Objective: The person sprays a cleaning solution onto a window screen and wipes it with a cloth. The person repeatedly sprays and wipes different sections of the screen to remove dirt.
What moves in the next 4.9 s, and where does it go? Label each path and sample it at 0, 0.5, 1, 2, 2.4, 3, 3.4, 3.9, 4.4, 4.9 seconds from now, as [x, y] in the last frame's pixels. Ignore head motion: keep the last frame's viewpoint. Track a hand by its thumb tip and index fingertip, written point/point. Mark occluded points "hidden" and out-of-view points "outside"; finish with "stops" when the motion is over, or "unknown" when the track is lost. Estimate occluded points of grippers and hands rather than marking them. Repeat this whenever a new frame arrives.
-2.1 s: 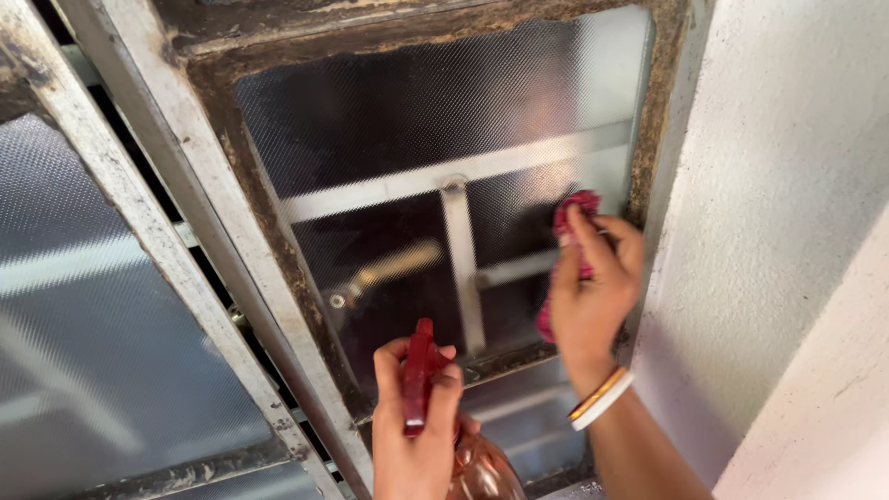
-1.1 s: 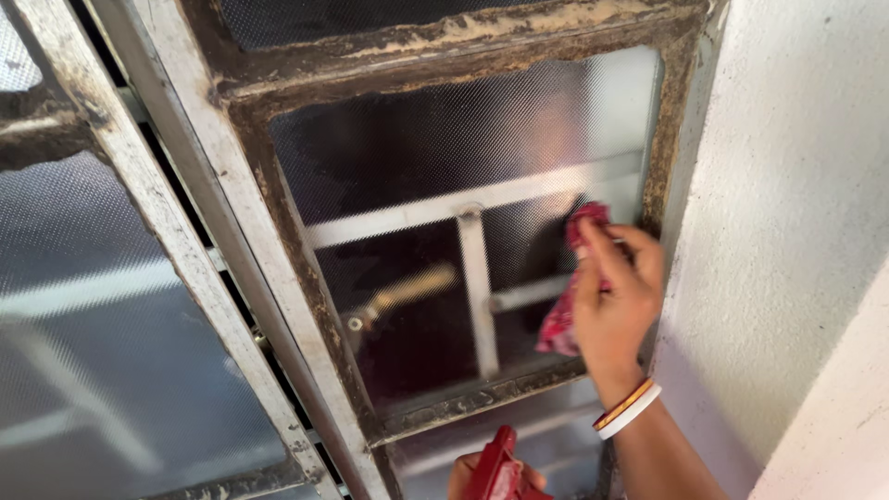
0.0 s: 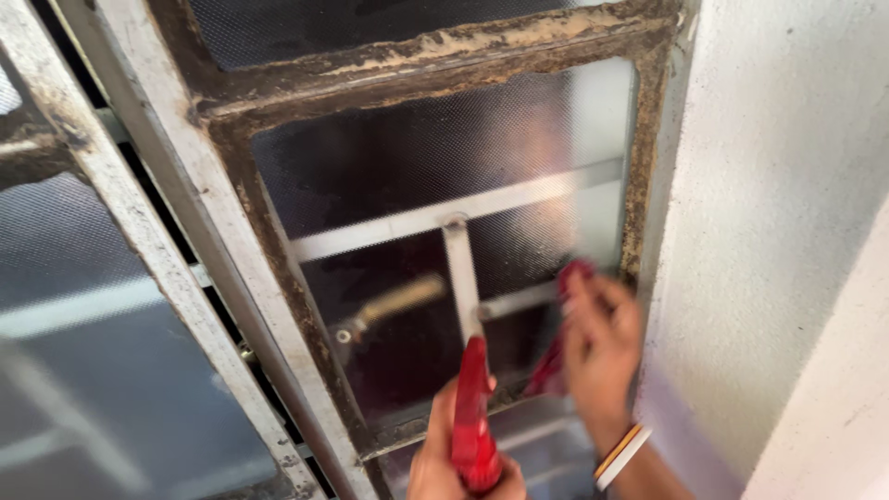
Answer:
spray bottle with red trigger head: [475, 437] [465, 455] [465, 460] [476, 455] [499, 431] [485, 446] [481, 451] [473, 457] [508, 452] [542, 440]
dark pink patterned cloth: [567, 299] [532, 283] [475, 296] [596, 288] [510, 330] [505, 339] [491, 304] [533, 358] [522, 353] [534, 352]
left hand: [490, 459]/[469, 377] [494, 477]/[459, 392] [486, 479]/[449, 381] [496, 471]/[460, 385] [514, 450]/[481, 363] [498, 467]/[464, 373] [490, 471]/[462, 378] [488, 477]/[453, 388] [523, 471]/[494, 386] [554, 459]/[520, 376]
right hand: [578, 312]/[571, 277] [546, 295]/[530, 265] [486, 313]/[470, 290] [597, 283]/[601, 260] [512, 347]/[505, 330] [511, 347]/[494, 333] [504, 318]/[486, 301] [541, 356]/[534, 342] [528, 372]/[519, 360] [535, 380]/[543, 358]

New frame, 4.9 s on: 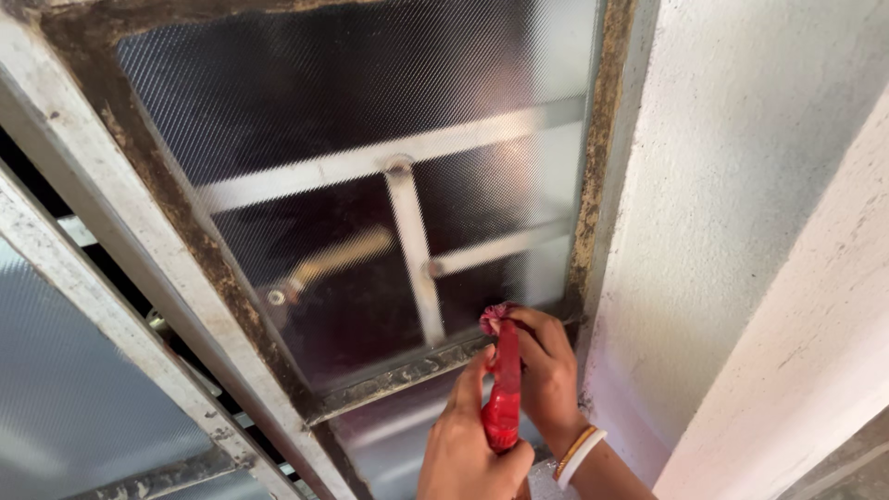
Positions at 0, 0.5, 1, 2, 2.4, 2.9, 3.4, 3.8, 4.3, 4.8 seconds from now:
spray bottle with red trigger head: [501, 417] [486, 417] [463, 414] [463, 414] [462, 414] [464, 411] [441, 430] [427, 444] [428, 439] [410, 446]
dark pink patterned cloth: [495, 322] [535, 282] [548, 271] [498, 302] [498, 267] [460, 316] [459, 330] [493, 244] [484, 244] [476, 229]
left hand: [513, 437]/[479, 349] [499, 436]/[468, 352] [473, 430]/[447, 359] [476, 430]/[446, 356] [475, 432]/[446, 353] [479, 429]/[450, 351] [455, 453]/[426, 361] [442, 460]/[410, 373] [441, 459]/[409, 365] [424, 462]/[388, 369]
right hand: [495, 351]/[504, 328] [543, 287]/[538, 273] [556, 271]/[553, 250] [506, 315]/[494, 293] [508, 284]/[495, 262] [471, 341]/[468, 329] [463, 350]/[440, 328] [513, 244]/[496, 218] [503, 250]/[484, 222] [492, 262]/[472, 225]

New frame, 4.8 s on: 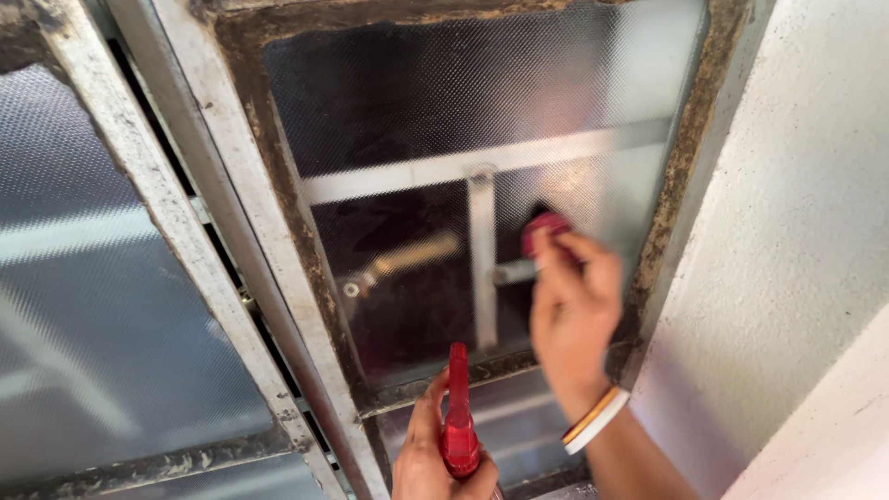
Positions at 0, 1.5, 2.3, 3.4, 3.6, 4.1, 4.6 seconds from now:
spray bottle with red trigger head: [460, 439] [408, 496] outside outside stops
dark pink patterned cloth: [543, 239] [434, 315] [408, 303] [332, 241] [338, 259] [358, 286] [376, 355]
left hand: [472, 455]/[442, 364] outside/[393, 402] outside/[364, 427] outside/[352, 418] outside/[352, 415] outside/[358, 417] outside/[350, 419]
right hand: [555, 271]/[542, 234] [451, 342]/[421, 318] [426, 316]/[394, 291] [353, 244]/[313, 195] [353, 268]/[303, 230] [360, 292]/[320, 272] [383, 384]/[346, 357]

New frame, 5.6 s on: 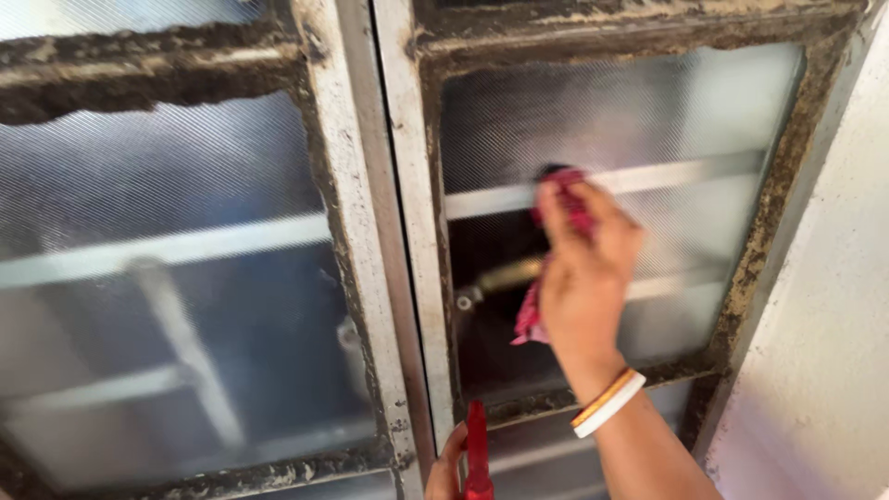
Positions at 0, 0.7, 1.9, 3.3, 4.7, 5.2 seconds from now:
spray bottle with red trigger head: [478, 465] [469, 439] [467, 443] [489, 416] [503, 380] [514, 393]
dark pink patterned cloth: [556, 222] [576, 165] [464, 181] [635, 199] [617, 110] [745, 132]
left hand: [481, 465]/[459, 422] [474, 436]/[462, 403] [465, 417]/[458, 389] [498, 438]/[473, 374] [518, 391]/[496, 345] [528, 406]/[505, 358]
right hand: [568, 242]/[542, 184] [584, 199]/[569, 124] [470, 243]/[438, 193] [655, 236]/[638, 168] [639, 146]/[598, 91] [751, 141]/[766, 85]

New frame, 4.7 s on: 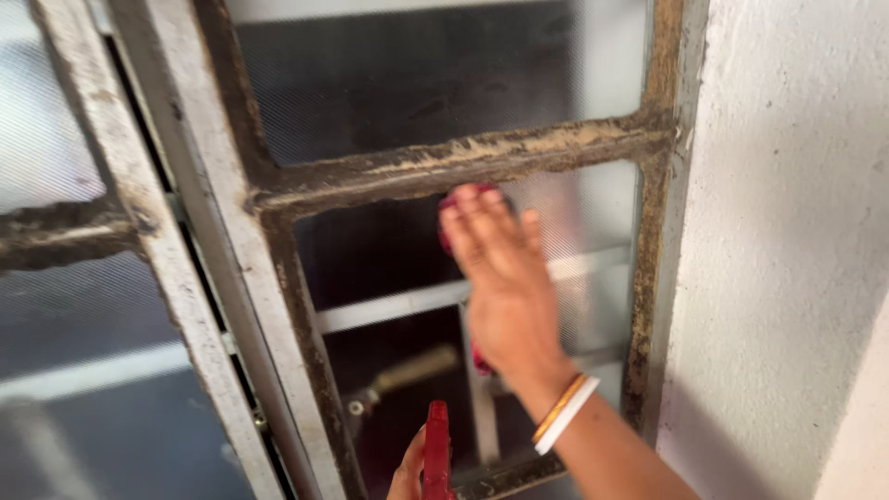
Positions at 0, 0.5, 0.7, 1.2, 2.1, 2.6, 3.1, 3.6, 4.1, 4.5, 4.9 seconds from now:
spray bottle with red trigger head: [438, 458] [450, 471] [462, 477] [481, 476] [479, 487] [480, 494] [490, 498] [499, 486] outside stops
dark pink patterned cloth: [465, 219] [595, 225] [601, 267] [603, 243] [582, 307] [534, 326] [521, 348] [528, 355] [495, 338] [574, 341] [528, 336]
left hand: [452, 469]/[433, 420] [462, 486]/[443, 433] [477, 481]/[450, 427] [500, 475]/[453, 411] outside/[459, 414] outside/[459, 417] outside/[467, 416] outside/[477, 408] outside/[441, 419] outside/[445, 423] outside/[446, 430]
right hand: [492, 247]/[444, 207] [602, 232]/[602, 186] [607, 287]/[607, 237] [602, 264]/[604, 220] [588, 320]/[586, 274] [553, 363]/[529, 316] [522, 385]/[513, 348] [542, 386]/[521, 352] [502, 374]/[482, 337] [577, 346]/[584, 307] [534, 376]/[525, 330]

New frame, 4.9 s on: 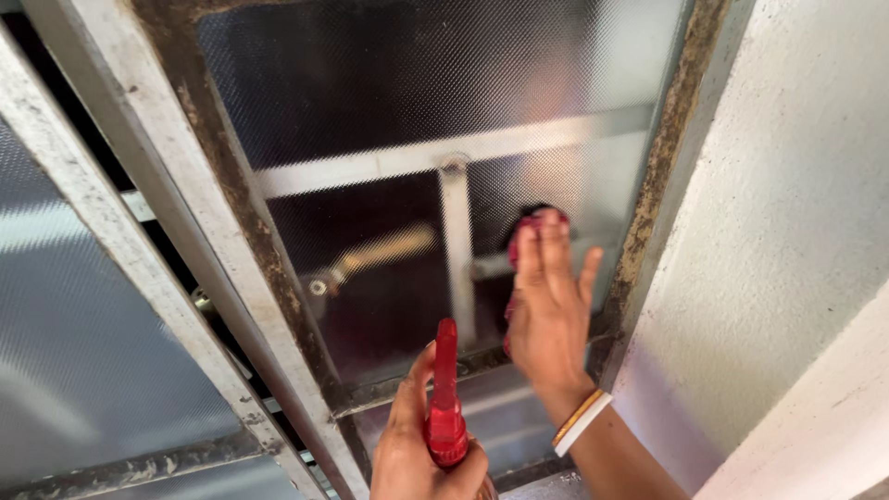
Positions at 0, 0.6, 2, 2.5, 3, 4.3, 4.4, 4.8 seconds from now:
spray bottle with red trigger head: [446, 425] [447, 429] [459, 431] [416, 450] [413, 453] [527, 425] [517, 437] [444, 447]
dark pink patterned cloth: [531, 236] [570, 200] [517, 261] [546, 261] [583, 271] [586, 319] [579, 316] [572, 313]
left hand: [464, 448]/[425, 340] [468, 447]/[429, 346] [479, 444]/[440, 344] [427, 454]/[390, 372] [435, 462]/[389, 366] [533, 458]/[499, 358] [527, 466]/[493, 365] [457, 462]/[434, 384]
right hand: [532, 283]/[528, 229] [552, 235]/[580, 181] [519, 311]/[510, 258] [535, 303]/[546, 245] [579, 293]/[594, 237] [586, 329]/[594, 292] [570, 328]/[578, 292] [576, 313]/[579, 281]

